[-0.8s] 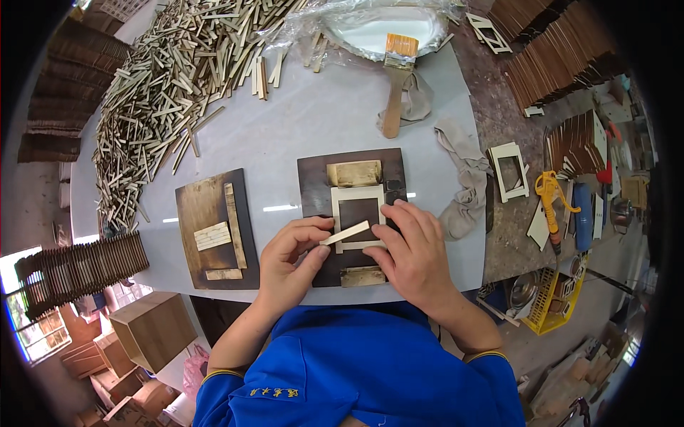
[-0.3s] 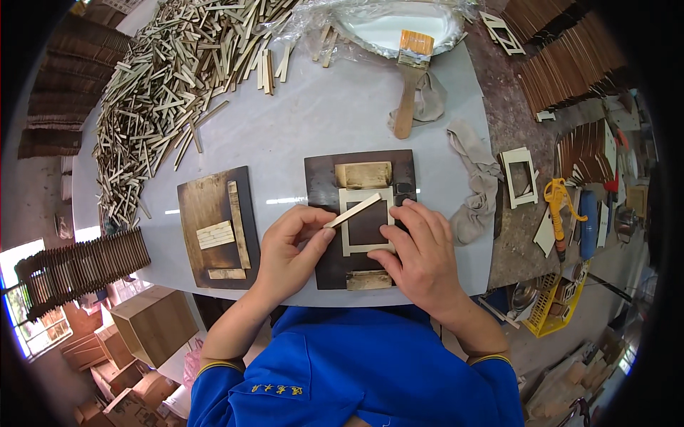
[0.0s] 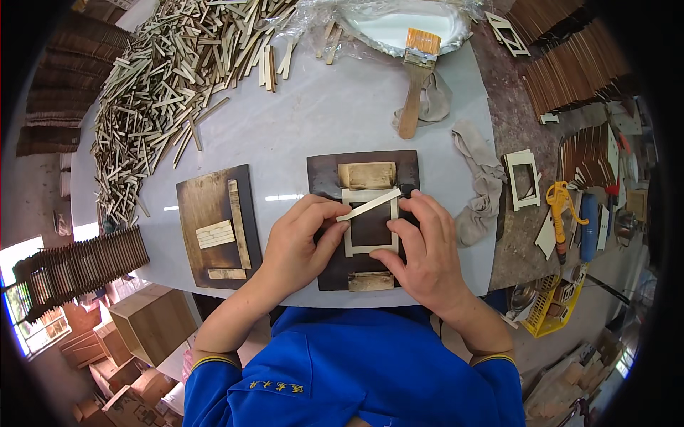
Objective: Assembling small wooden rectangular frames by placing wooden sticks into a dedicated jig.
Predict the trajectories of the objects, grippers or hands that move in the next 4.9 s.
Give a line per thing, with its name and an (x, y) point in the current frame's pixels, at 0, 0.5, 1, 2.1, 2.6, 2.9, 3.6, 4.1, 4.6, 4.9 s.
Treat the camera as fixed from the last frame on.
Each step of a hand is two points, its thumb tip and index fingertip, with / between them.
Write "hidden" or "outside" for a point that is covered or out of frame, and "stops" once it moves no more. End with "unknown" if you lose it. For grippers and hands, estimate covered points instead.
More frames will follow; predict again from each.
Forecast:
thin pale wooden stick: (217, 242) (217, 242) (217, 242) (217, 242) (217, 242) (217, 242) (217, 242) (217, 242) (220, 244) (237, 259)
pale rectangular wooden frame: (370, 222) (370, 222) (370, 222) (370, 222) (370, 222) (371, 221) (370, 243) stops
left hand: (339, 226)/(345, 213) (337, 219)/(347, 207) (333, 206)/(339, 192) (342, 232)/(344, 195) (366, 235)/(358, 188) (351, 244)/(349, 206) (261, 253)/(246, 232) (212, 243)/(206, 237) (209, 242)/(210, 232) (227, 269)/(228, 249)
right hand: (380, 251)/(391, 223) (383, 247)/(392, 203) (381, 251)/(376, 198) unknown

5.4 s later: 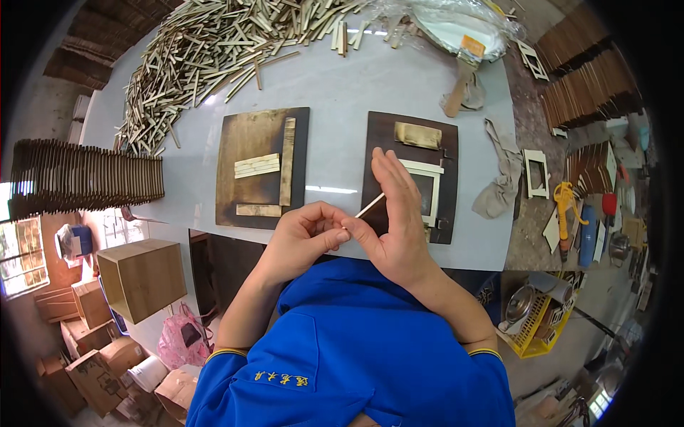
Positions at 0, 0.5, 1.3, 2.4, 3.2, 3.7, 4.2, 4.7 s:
thin pale wooden stick: (364, 210) (399, 210) (410, 219) stops
left hand: (344, 233)/(349, 219) (369, 219)/(375, 211) (372, 223)/(382, 214) (374, 250)/(384, 225) (387, 242)/(399, 212) (392, 191)/(401, 156) (401, 175)/(407, 149) (381, 180)/(373, 184)
right hand: (346, 220)/(369, 162) (420, 215)/(432, 179) (405, 239)/(405, 217) (417, 232)/(416, 219) (417, 234)/(424, 210) (433, 200)/(432, 179) (428, 183)/(418, 170) (428, 185)/(428, 159)

